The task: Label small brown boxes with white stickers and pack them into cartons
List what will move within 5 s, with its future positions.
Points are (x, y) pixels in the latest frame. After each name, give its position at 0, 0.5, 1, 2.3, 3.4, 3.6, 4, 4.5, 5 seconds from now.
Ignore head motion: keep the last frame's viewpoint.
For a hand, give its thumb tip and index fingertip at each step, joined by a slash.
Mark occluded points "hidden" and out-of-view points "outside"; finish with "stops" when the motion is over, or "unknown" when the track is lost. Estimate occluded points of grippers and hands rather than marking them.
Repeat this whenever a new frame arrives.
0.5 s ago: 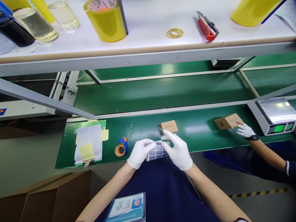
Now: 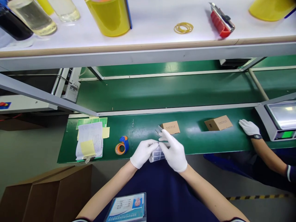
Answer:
roll of white sticker labels: (157, 154) (159, 145) (155, 142) (162, 147) (167, 149) (166, 146) (165, 142) (164, 141) (173, 142)
small brown box: (218, 123) (218, 123) (218, 123) (212, 123) (186, 124) stops
left hand: (160, 145)/(161, 148) (159, 141)/(161, 139) (154, 136)/(156, 135) (162, 142)/(163, 140) (167, 145)/(167, 141) (166, 142)/(166, 138) (166, 136)/(166, 134) (164, 136)/(164, 134) (173, 140)/(169, 131)
right hand: (164, 142)/(163, 130) (177, 126)/(177, 117) (174, 122)/(172, 115) (214, 121)/(224, 115) (192, 119)/(188, 114) (188, 119)/(185, 115) (188, 119)/(185, 115) (186, 120)/(185, 112) (180, 137)/(177, 125)

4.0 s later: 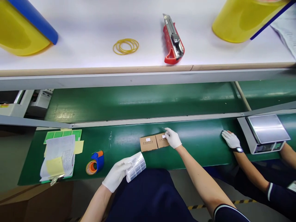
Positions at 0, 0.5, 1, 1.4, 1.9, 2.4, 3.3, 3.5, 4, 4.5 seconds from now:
roll of white sticker labels: (136, 166) (134, 166) (141, 170) (139, 179) (132, 187) (128, 187) (115, 156) (118, 156) (123, 156) (123, 156)
left hand: (133, 163)/(137, 157) (131, 163)/(135, 157) (136, 172)/(137, 157) (135, 184)/(137, 176) (129, 187)/(131, 184) (127, 176)/(129, 176) (127, 159)/(130, 155) (132, 192)/(137, 183) unknown
right hand: (167, 135)/(164, 130) (165, 135)/(165, 126) (146, 167)/(146, 150) (143, 180)/(143, 163) (144, 184)/(144, 168) (141, 186)/(133, 179) (159, 181)/(163, 168) (160, 177)/(163, 164) (173, 177)/(172, 165) (198, 167)/(194, 156)

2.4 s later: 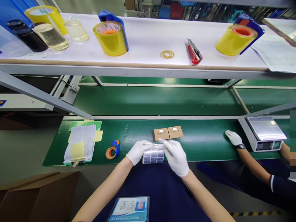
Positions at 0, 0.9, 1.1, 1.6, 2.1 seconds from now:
roll of white sticker labels: (154, 154) (135, 140) (137, 141) (142, 141) (142, 141)
left hand: (153, 146)/(154, 148) (146, 141)/(148, 139) (163, 149)/(164, 146) unknown
right hand: (167, 149)/(163, 140) (177, 152)/(178, 147) (178, 149)/(179, 143) (189, 148)/(188, 139) (207, 145)/(203, 139)

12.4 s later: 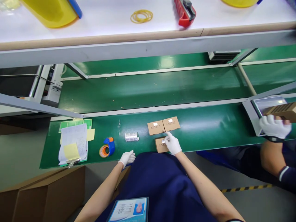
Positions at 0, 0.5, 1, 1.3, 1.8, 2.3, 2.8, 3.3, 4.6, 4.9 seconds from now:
small brown box: (161, 145) (161, 145) (161, 145) (161, 145) (160, 141) stops
small brown box: (281, 113) (281, 113) (281, 113) (281, 113) (281, 113) (281, 113) (281, 113) (200, 129) (174, 137) (173, 137)
right hand: (167, 140)/(164, 132) (165, 140)/(162, 132) (176, 145)/(178, 136) (169, 147)/(173, 138) (166, 144)/(168, 135) (179, 144)/(179, 138) (215, 125)/(217, 117) (203, 130)/(212, 120) (176, 132)/(176, 134) (176, 132)/(176, 134)

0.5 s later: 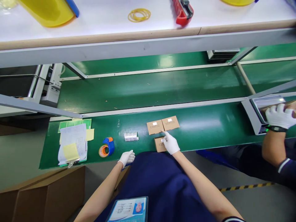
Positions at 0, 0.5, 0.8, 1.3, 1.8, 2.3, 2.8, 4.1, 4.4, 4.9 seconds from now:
small brown box: (161, 144) (161, 144) (161, 144) (159, 141) stops
small brown box: (280, 112) (280, 112) (280, 112) (280, 112) (280, 112) (280, 112) (200, 128) (173, 136) stops
right hand: (165, 140)/(162, 131) (175, 144)/(178, 136) (169, 146)/(172, 137) (166, 143)/(168, 135) (178, 144)/(178, 137) (215, 124)/(216, 116) (202, 129)/(211, 119) (176, 131)/(175, 133) (175, 131)/(175, 134) (173, 132)/(176, 130)

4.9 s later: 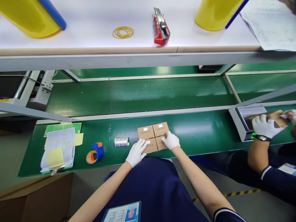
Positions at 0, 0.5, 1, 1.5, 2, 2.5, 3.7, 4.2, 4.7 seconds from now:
small brown box: (146, 132) (146, 132) (146, 132) (145, 130) (147, 136) (147, 138) outside outside outside
small brown box: (160, 129) (160, 129) (160, 129) (160, 126) (161, 134) (161, 135) outside outside outside
small brown box: (150, 146) (148, 146) (149, 153) (149, 153) (149, 153) (149, 154) outside outside outside
small brown box: (162, 142) (164, 143) (164, 151) (165, 151) (165, 151) (165, 151) outside outside outside
left hand: (146, 153)/(148, 144) (143, 157)/(139, 142) (145, 150)/(144, 157) (145, 136)/(141, 128) (143, 134)/(142, 138) (144, 137)/(142, 136) outside unknown
right hand: (164, 138)/(166, 136) (171, 149)/(169, 136) (166, 148)/(167, 149) (162, 132)/(162, 123) (162, 132)/(164, 134) (162, 136)/(163, 134) unknown

